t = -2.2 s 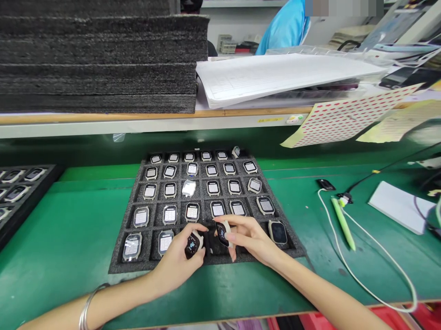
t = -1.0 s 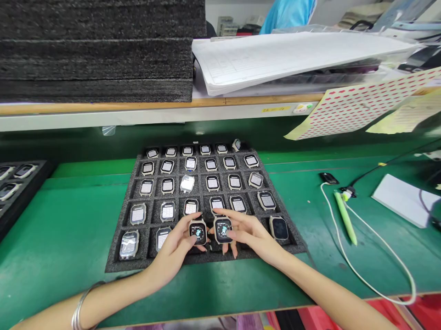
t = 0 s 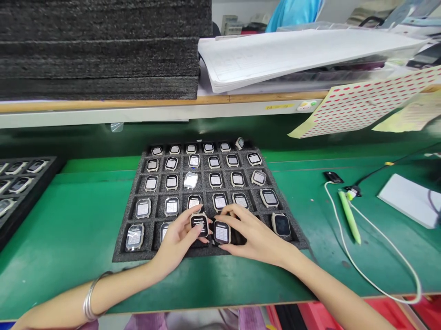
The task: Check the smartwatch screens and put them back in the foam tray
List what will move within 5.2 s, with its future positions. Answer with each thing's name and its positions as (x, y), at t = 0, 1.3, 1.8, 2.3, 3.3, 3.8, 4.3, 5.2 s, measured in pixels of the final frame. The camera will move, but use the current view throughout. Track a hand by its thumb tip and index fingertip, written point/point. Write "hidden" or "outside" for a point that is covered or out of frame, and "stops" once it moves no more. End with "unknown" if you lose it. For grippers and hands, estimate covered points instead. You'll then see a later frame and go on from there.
silver square smartwatch: (199, 225) (200, 239) (202, 234) (203, 229) (199, 231) (201, 231) (199, 222) (207, 220)
silver square smartwatch: (282, 225) (285, 234) (296, 226) (260, 217) (240, 212) (240, 213) (242, 212) (237, 217)
left hand: (203, 224)/(203, 205) (209, 240)/(202, 216) unknown
right hand: (225, 242)/(214, 218) (277, 237)/(278, 225) (287, 223)/(278, 209) (268, 224)/(246, 203) (247, 214)/(233, 200) (245, 215)/(233, 201) (248, 214)/(234, 199) (239, 218)/(226, 196)

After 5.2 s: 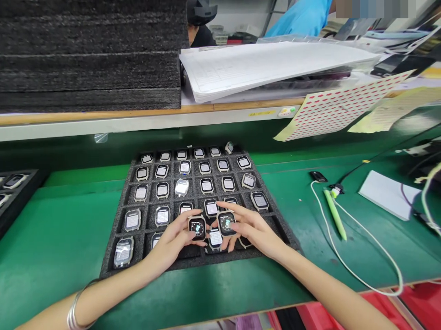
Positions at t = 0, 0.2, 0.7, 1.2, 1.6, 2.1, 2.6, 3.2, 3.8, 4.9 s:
silver square smartwatch: (197, 227) (198, 229) (188, 229) (189, 232) (188, 234) (185, 231) (185, 231) (194, 227) (198, 228) (188, 229)
silver square smartwatch: (226, 223) (227, 225) (224, 225) (226, 225) (230, 228) (231, 228) (231, 228) (229, 225) (227, 227) (227, 232)
left hand: (196, 231)/(202, 211) (197, 231)/(203, 213) (201, 235)/(200, 220) (202, 238)/(203, 219) (196, 239)/(203, 223) (195, 236)/(200, 219) (195, 236)/(200, 220) (202, 238)/(203, 208) (197, 233)/(205, 216) (200, 236)/(202, 216)
right hand: (229, 224)/(216, 202) (228, 223)/(215, 203) (229, 229)/(216, 210) (231, 231)/(217, 209) (234, 233)/(218, 214) (235, 233)/(216, 211) (236, 233)/(220, 214) (233, 225)/(216, 205) (229, 225)/(214, 204) (230, 239)/(215, 217)

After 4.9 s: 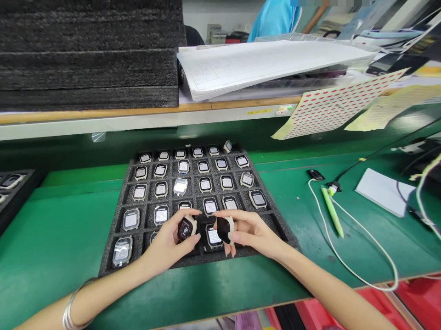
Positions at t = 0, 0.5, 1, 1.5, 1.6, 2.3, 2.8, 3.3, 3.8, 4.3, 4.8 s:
silver square smartwatch: (186, 227) (186, 228) (187, 233) (184, 230) (184, 229) (183, 229) (182, 228) (191, 222) (193, 224) (194, 224) (195, 230)
silver square smartwatch: (225, 229) (226, 228) (225, 227) (225, 227) (226, 227) (230, 225) (233, 223) (224, 220) (225, 224) (225, 226) (270, 228)
left hand: (198, 234)/(200, 214) (196, 233)/(200, 212) (196, 239)/(203, 217) (192, 234)/(199, 216) (193, 232)/(198, 212) (191, 233)/(198, 213) (189, 230)/(196, 211) (197, 230)/(199, 207) (192, 227)/(200, 209) (195, 229)/(201, 211) (202, 228)/(203, 216)
right hand: (228, 237)/(213, 215) (230, 235)/(214, 215) (228, 232)/(213, 213) (228, 231)/(214, 213) (229, 231)/(214, 212) (233, 228)/(217, 209) (237, 226)/(222, 207) (227, 222)/(213, 204) (228, 224)/(214, 202) (224, 232)/(213, 204) (268, 235)/(260, 216)

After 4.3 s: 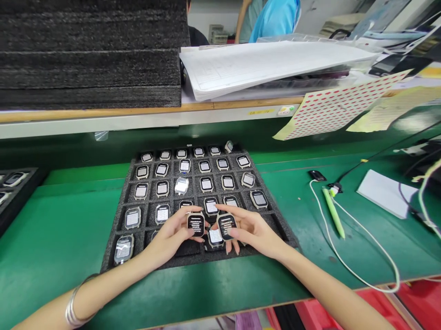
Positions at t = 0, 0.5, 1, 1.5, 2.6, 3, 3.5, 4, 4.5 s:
silver square smartwatch: (196, 224) (196, 229) (196, 231) (193, 232) (181, 225) (182, 227) (179, 224) stops
silver square smartwatch: (227, 225) (272, 228) stops
silver square smartwatch: (245, 241) (245, 241) (245, 243) (239, 245) (195, 227) (197, 229) (197, 229) (199, 229) (204, 230)
left hand: (196, 228)/(203, 210) (204, 227)/(205, 216) (203, 226)/(204, 217) (205, 240)/(202, 216) (191, 231)/(191, 219) (190, 234)/(193, 222) (188, 230)/(194, 214) (188, 228)/(192, 213) (187, 226)/(191, 212)
right hand: (226, 231)/(215, 204) (270, 235)/(262, 216) (253, 238)/(244, 231) (236, 227)/(238, 231) (217, 222)/(200, 205) stops

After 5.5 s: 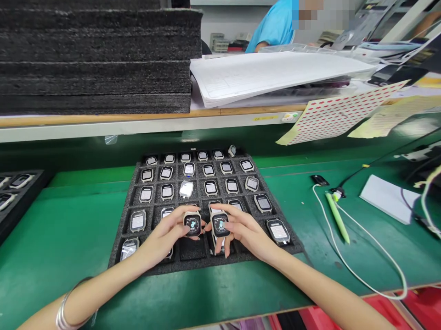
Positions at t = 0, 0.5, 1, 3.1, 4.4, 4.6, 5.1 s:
silver square smartwatch: (192, 224) (193, 225) (188, 219) (179, 215) (185, 219) (188, 218) (189, 221)
left hand: (192, 225)/(202, 210) (192, 227)/(201, 213) (193, 217)/(196, 205) (185, 226)/(191, 206) (191, 227)/(195, 202) (189, 229)/(196, 201) (192, 225)/(199, 204)
right hand: (222, 224)/(211, 205) (219, 225)/(210, 207) (228, 214)/(213, 203) (222, 210)/(211, 203) (222, 218)/(210, 208) (224, 216)/(211, 206) (226, 214)/(213, 205)

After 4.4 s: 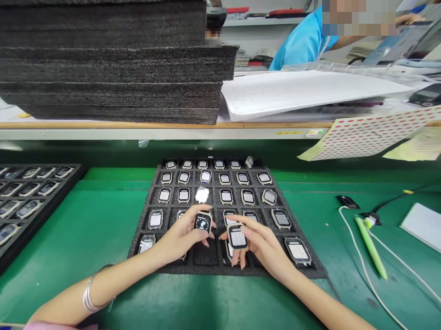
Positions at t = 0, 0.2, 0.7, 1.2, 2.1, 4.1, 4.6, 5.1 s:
silver square smartwatch: (203, 224) (206, 224) (207, 226) (205, 228) (203, 223) hidden hidden (136, 216)
silver square smartwatch: (237, 237) (238, 235) (239, 233) (239, 234) (241, 237) hidden hidden (237, 223)
left hand: (209, 232)/(213, 209) (207, 234)/(214, 208) (210, 230)/(217, 211) (211, 231)/(216, 216) (206, 219)/(212, 208) unknown

